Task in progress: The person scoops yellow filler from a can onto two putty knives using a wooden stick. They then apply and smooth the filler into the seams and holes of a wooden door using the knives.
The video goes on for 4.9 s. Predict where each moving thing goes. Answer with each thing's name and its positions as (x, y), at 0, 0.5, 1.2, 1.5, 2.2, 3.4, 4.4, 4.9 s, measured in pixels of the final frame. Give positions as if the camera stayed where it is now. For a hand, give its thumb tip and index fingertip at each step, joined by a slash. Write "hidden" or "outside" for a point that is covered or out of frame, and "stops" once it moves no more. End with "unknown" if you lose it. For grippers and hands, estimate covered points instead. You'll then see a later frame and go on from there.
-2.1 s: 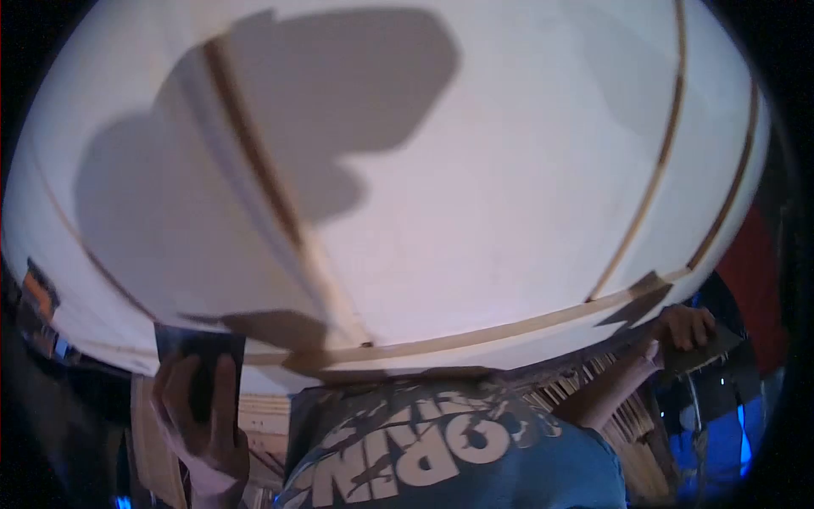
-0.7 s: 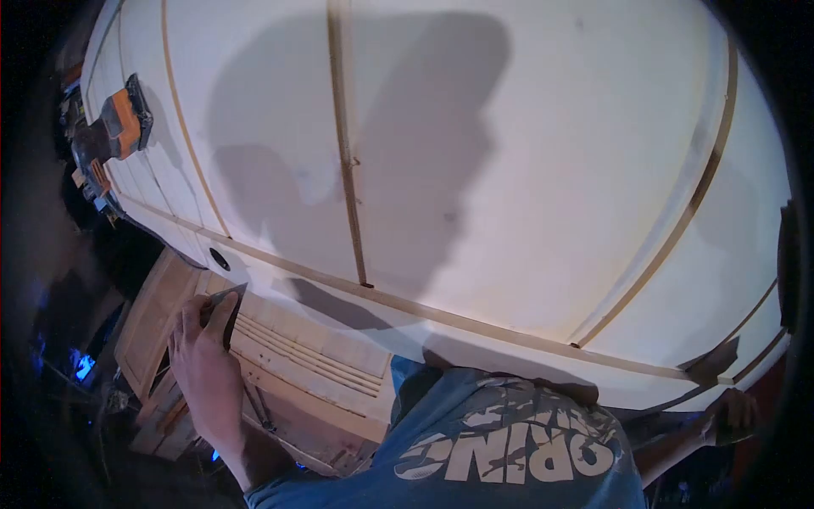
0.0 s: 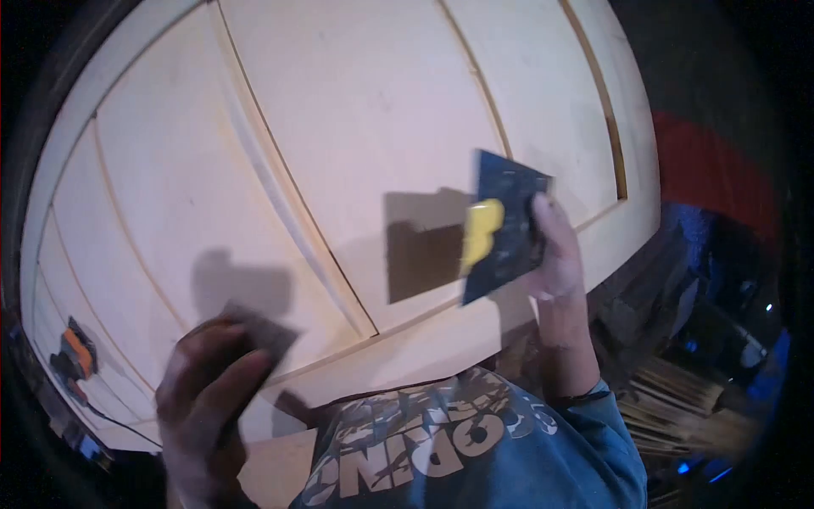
dark metal putty knife blade: (254, 350) (382, 338) (366, 396) (314, 377) (303, 372) (348, 354) (260, 328) (349, 341)
putty knife with yellow filler blob: (505, 227) (473, 268) (458, 272) (469, 286) (483, 228) (525, 201) (537, 253) (422, 260)
left hand: (253, 386)/(254, 359) (390, 379)/(434, 349) (360, 407)/(375, 377) (322, 396)/(350, 380) (293, 394)/(307, 351) (326, 371)/(350, 345) (306, 384)/(301, 374) (333, 377)/(341, 353)
right hand: (546, 194)/(512, 183) (511, 245)/(483, 241) (512, 251)/(479, 236) (531, 264)/(496, 247) (531, 216)/(513, 199) (553, 200)/(545, 171) (569, 245)/(548, 223) (471, 241)/(440, 230)

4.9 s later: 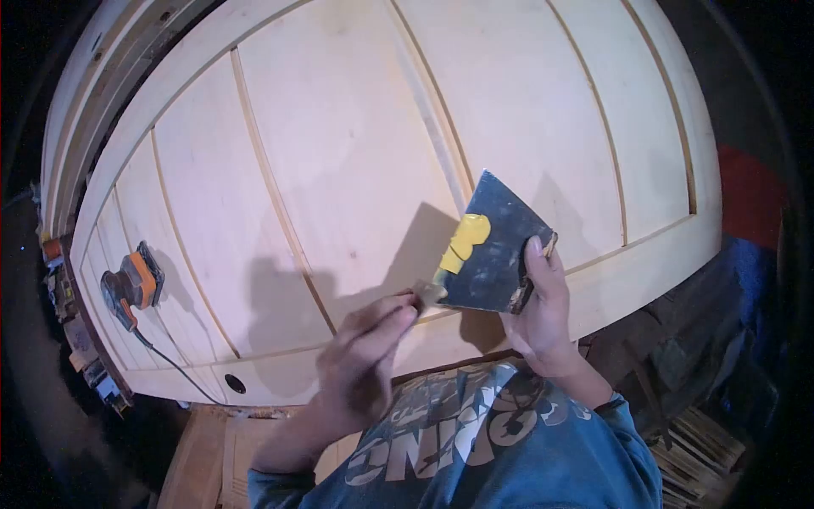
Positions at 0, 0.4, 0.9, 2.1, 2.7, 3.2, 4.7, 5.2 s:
dark metal putty knife blade: (417, 303) (369, 324) (384, 313) (348, 330) (366, 331) (359, 319) (422, 294) (415, 270)
putty knife with yellow filler blob: (493, 248) (504, 263) (508, 276) (639, 202) (626, 209) (652, 251) (509, 230) (520, 238)
left hand: (393, 338)/(409, 309) (373, 344)/(370, 304) (373, 349)/(403, 324) (364, 354)/(376, 330) (373, 349)/(392, 325) (338, 321)/(370, 314) (408, 322)/(430, 289) (394, 307)/(419, 275)
right hand: (539, 235)/(513, 224) (558, 257)/(529, 236) (564, 268)/(538, 248) (647, 210)/(643, 193) (652, 210)/(631, 178) (666, 265)/(658, 234) (557, 226)/(529, 204) (572, 236)/(548, 214)

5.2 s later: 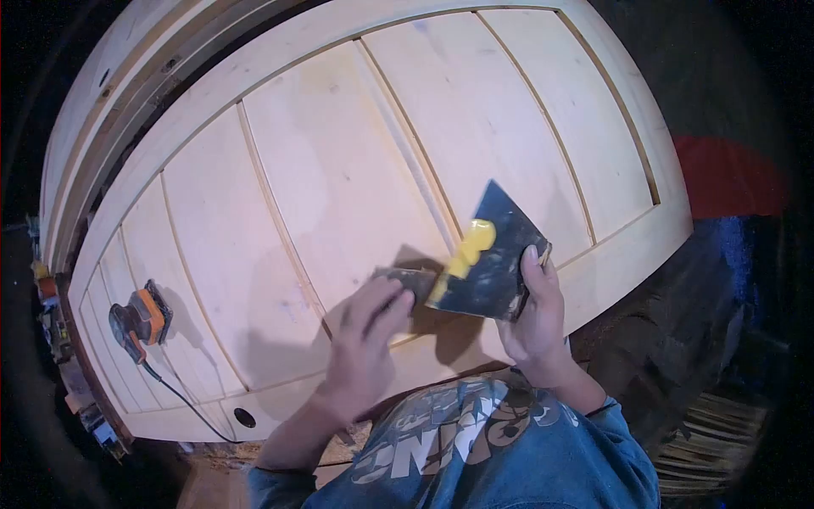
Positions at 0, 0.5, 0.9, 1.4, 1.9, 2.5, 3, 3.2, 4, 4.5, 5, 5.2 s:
dark metal putty knife blade: (399, 293) (393, 304) (374, 307) (385, 302) (385, 302) (383, 302) (322, 341) (317, 342) (372, 342) (400, 348) (399, 371) (393, 365)
putty knife with yellow filler blob: (491, 256) (498, 261) (493, 264) (490, 275) (487, 265) (495, 268) (581, 241) (628, 247) (620, 197) (639, 227) (636, 260) (639, 261)
left hand: (385, 328)/(403, 296) (377, 334)/(410, 299) (402, 353)/(420, 315) (415, 345)/(431, 312) (396, 341)/(411, 308) (405, 351)/(434, 316) (310, 362)/(319, 317) (306, 365)/(310, 327) (387, 374)/(391, 344) (431, 373)/(430, 337) (384, 379)/(415, 356) (381, 369)/(416, 352)
right hand: (537, 246)/(514, 231) (544, 253)/(522, 237) (528, 260)/(511, 249) (524, 271)/(505, 261) (531, 255)/(509, 242) (527, 269)/(515, 255) (610, 240)/(590, 215) (640, 248)/(627, 219) (625, 173)/(623, 176) (645, 202)/(641, 189) (643, 238)/(652, 238) (645, 240)/(653, 241)

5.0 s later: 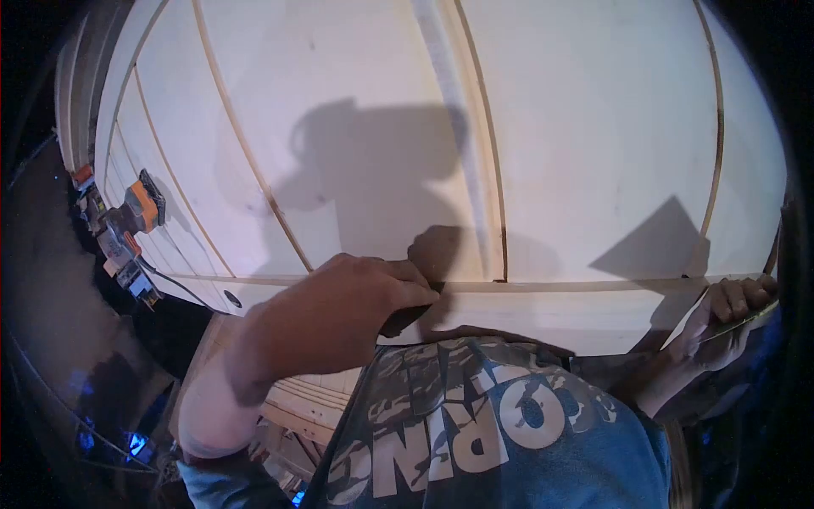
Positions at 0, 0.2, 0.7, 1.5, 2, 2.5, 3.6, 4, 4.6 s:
dark metal putty knife blade: (407, 316) (402, 304) (429, 225) (442, 222) (386, 233) (326, 245) (259, 249) (233, 247) (166, 285)
putty knife with yellow filler blob: (740, 321) (740, 319) (727, 334) (692, 336) (695, 322) (687, 330) (725, 309) (722, 314) (741, 306)
left hand: (384, 323)/(437, 298) (383, 307)/(439, 293) (450, 312)/(456, 291) (443, 324)/(441, 302) (401, 319)/(403, 297) (344, 313)/(349, 286) (236, 265)/(245, 230) (204, 258)/(210, 227) (152, 309)/(140, 282)
right hand: (762, 309)/(765, 313) (759, 306)/(762, 311) (738, 338)/(752, 304) (713, 338)/(724, 302) (711, 326)/(717, 295) (708, 334)/(714, 300) (744, 290)/(734, 276) (743, 289)/(733, 278) (753, 283)/(747, 267)

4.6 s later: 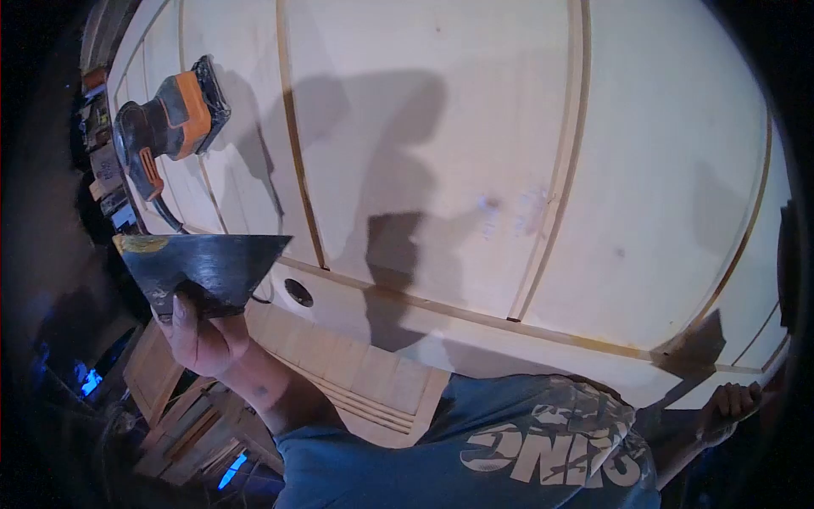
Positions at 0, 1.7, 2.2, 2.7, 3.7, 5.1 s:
dark metal putty knife blade: (203, 270) hidden hidden hidden (688, 456) (656, 481)
putty knife with yellow filler blob: (744, 410) hidden hidden (719, 465) (735, 416) (719, 418)

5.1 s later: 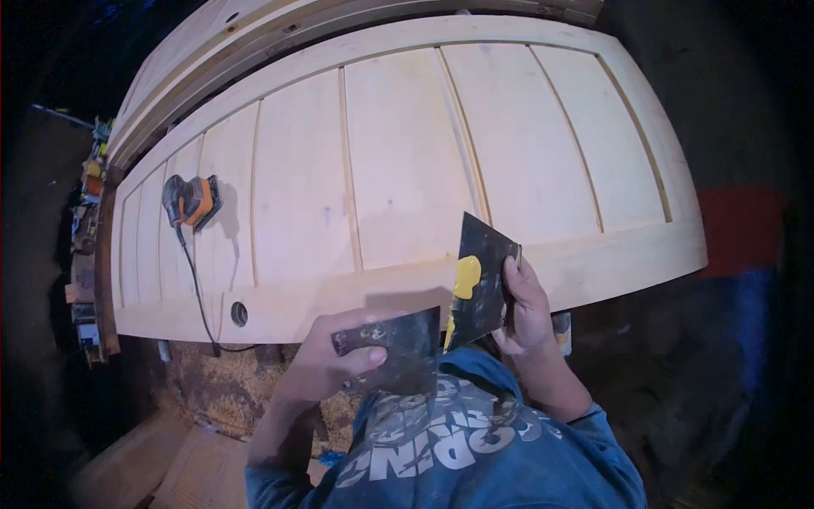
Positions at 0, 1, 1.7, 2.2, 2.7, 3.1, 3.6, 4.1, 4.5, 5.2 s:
dark metal putty knife blade: (394, 352) (351, 332) (157, 243) (166, 211) (204, 196) (255, 180) (259, 194) (262, 209) (266, 221) (375, 239)
putty knife with yellow filler blob: (481, 280) (442, 278) (392, 252) (430, 278) (459, 291) (454, 283) (477, 294) (498, 303) (513, 310) (518, 302)
orange and black corded sander: (191, 201) (191, 201) (191, 201) (193, 198) (200, 191) (293, 178) (426, 166) (549, 171) stops
left hand: (384, 348)/(397, 312) (345, 354)/(356, 332) (154, 210)/(148, 222) (195, 180)/(173, 195) (197, 184)/(176, 189) (288, 170)/(255, 154) unknown
right hand: (513, 255)/(484, 240) (474, 263)/(455, 247) (405, 251)/(403, 232) (453, 280)/(454, 261) (478, 298)/(477, 283) (480, 285)/(475, 268) unknown

